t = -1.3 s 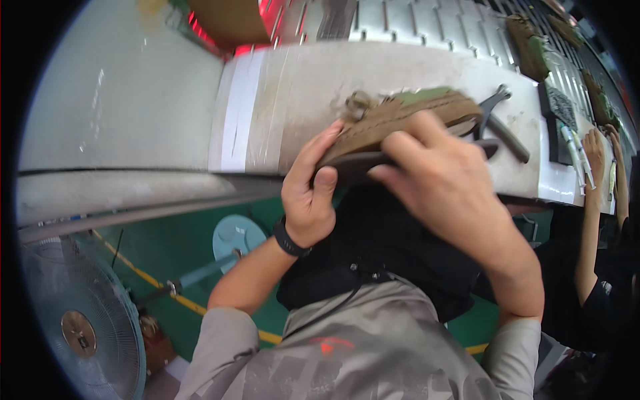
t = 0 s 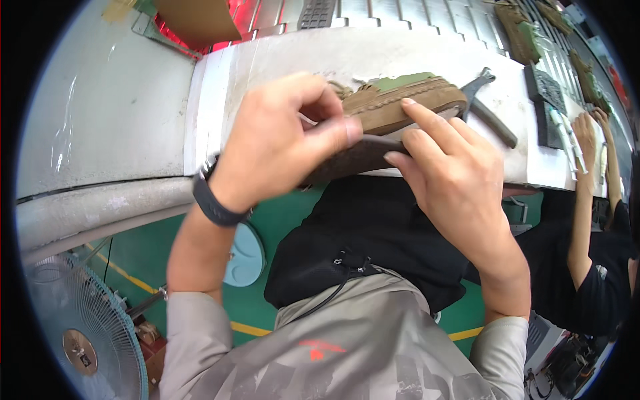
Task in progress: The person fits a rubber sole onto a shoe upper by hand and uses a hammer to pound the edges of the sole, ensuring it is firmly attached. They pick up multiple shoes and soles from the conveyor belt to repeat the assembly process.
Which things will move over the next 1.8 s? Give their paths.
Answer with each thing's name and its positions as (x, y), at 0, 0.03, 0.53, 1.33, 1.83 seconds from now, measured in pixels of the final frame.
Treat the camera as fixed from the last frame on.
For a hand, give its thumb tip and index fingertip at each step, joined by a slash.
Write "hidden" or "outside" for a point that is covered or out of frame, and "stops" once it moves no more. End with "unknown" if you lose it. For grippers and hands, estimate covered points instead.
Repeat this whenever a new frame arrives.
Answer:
brown and green shoe upper: (385, 108) (382, 109) (415, 68) (403, 75) (431, 94)
dark brown rubber sole: (365, 157) (362, 157) (460, 141) (442, 114) (452, 127)
left hand: (349, 127)/(336, 116) (367, 112)/(351, 92) (439, 52)/outside (460, 209)/outside (492, 215)/outside
right hand: (410, 155)/(423, 140) (421, 157)/(433, 141) (490, 136)/(538, 107) (396, 157)/(455, 98) (402, 164)/(459, 114)

